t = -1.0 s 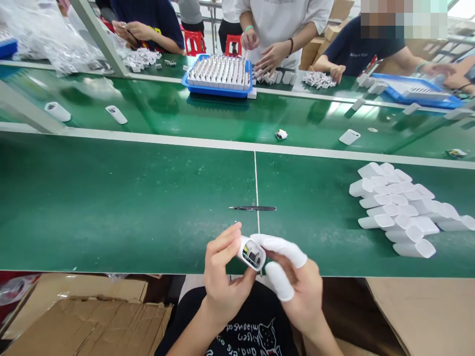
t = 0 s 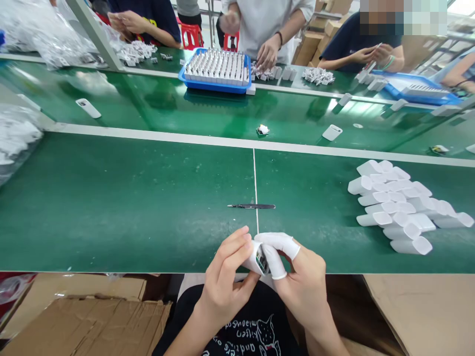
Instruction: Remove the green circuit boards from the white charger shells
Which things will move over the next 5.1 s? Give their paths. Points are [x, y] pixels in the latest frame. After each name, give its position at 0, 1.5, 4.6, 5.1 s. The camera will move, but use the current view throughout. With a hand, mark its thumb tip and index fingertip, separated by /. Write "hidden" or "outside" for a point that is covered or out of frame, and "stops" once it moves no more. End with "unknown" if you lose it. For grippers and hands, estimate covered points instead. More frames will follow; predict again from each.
white charger shell: [255, 257] [247, 265] [221, 107] [221, 107]
green circuit board: [260, 260] [249, 263] hidden hidden
green circuit board: [262, 131] [262, 131] [262, 131] [160, 124]
left hand: [254, 259]/[255, 245] [250, 268]/[244, 242] unknown
right hand: [269, 245]/[258, 244] [255, 257]/[251, 251] unknown

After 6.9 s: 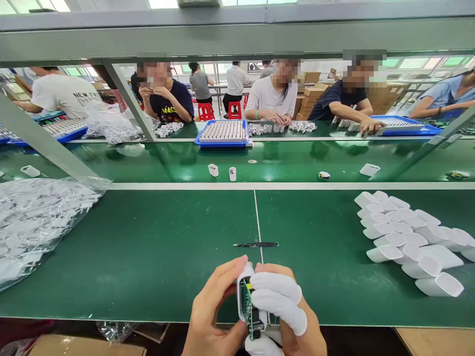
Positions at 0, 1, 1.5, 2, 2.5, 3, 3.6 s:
white charger shell: [245, 292] [247, 276] [245, 260] [254, 259] [254, 262] [249, 258] [276, 237]
green circuit board: [251, 307] [247, 273] [247, 260] [255, 260] [254, 266] [247, 262] hidden
left hand: [250, 301]/[245, 266] [251, 283]/[243, 252] [242, 265]/[242, 246] [244, 263]/[250, 245] [244, 265]/[254, 248] [241, 263]/[246, 245] [248, 266]/[235, 239]
right hand: [251, 337]/[253, 292] [247, 293]/[248, 245] [252, 265]/[246, 248] [260, 256]/[250, 257] [258, 262]/[251, 267] [254, 257]/[257, 278] [283, 230]/[274, 228]

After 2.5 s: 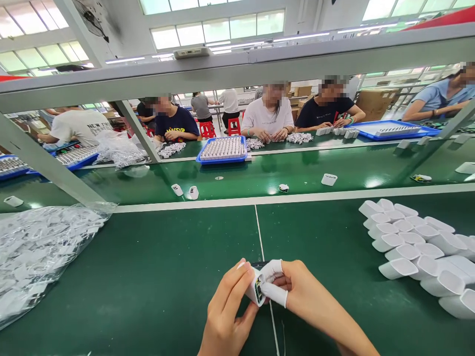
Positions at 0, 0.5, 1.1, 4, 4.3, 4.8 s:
white charger shell: [255, 287] [249, 281] [277, 257] [249, 184] stops
green circuit board: [260, 289] [252, 283] hidden hidden hidden hidden
white charger shell: hidden hidden hidden hidden [242, 292] [248, 304]
green circuit board: [284, 187] [284, 187] [284, 187] [228, 201] [219, 236] [243, 247]
left hand: [247, 289]/[255, 271] [244, 287]/[247, 267] [249, 291]/[233, 262] unknown
right hand: [260, 286]/[253, 292] [255, 281]/[259, 304] [283, 249]/[275, 246] [231, 206]/[228, 200] [265, 310]/[260, 283] [257, 343]/[254, 308]

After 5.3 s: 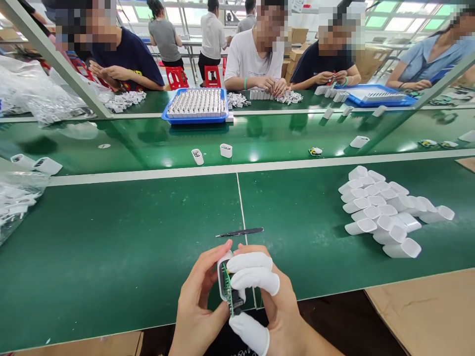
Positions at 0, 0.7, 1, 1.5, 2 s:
white charger shell: [226, 278] [235, 292] outside [223, 353] [222, 275]
green circuit board: [232, 288] [237, 295] outside [224, 353] [223, 274]
left hand: [234, 284]/[227, 252] [241, 292]/[231, 264] outside outside [221, 270]/[210, 264]
right hand: [238, 308]/[231, 298] [233, 324]/[233, 269] outside/[233, 293] outside/[223, 316] [227, 288]/[221, 264]

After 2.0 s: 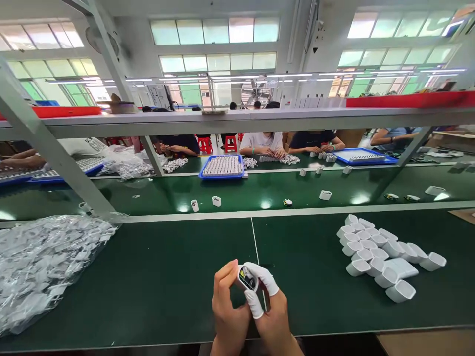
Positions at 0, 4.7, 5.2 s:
white charger shell: [247, 278] [180, 197] [180, 197]
right hand: [250, 287]/[248, 266] [231, 227]/[233, 226] unknown

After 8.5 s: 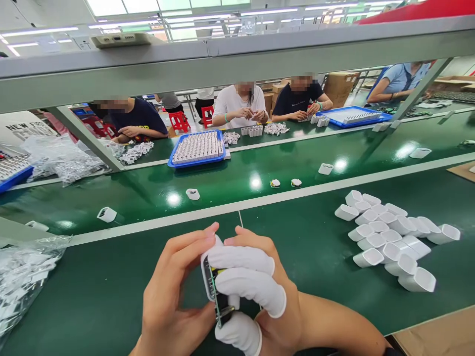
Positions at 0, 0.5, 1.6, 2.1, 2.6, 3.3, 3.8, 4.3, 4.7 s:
white charger shell: [212, 269] [214, 260] [212, 260] [209, 267] [208, 268] [225, 269] [226, 263] [227, 269] [228, 273]
green circuit board: [220, 293] [218, 270] [212, 261] [210, 268] [210, 269] [229, 272] [232, 265] [233, 269] [233, 273]
left hand: [219, 273]/[216, 242] [230, 263]/[215, 234] [216, 246]/[199, 253] [220, 252]/[196, 264] [217, 247]/[198, 277] [219, 253]/[219, 275] [217, 257]/[225, 259] [219, 265]/[229, 258] [219, 270]/[231, 262]
right hand: [216, 331]/[213, 289] [212, 302]/[211, 249] [218, 263]/[198, 254] [216, 277]/[204, 260] [234, 267]/[208, 269] [237, 252]/[226, 257] [244, 253]/[231, 260] [243, 256]/[241, 270] [244, 255]/[240, 269]

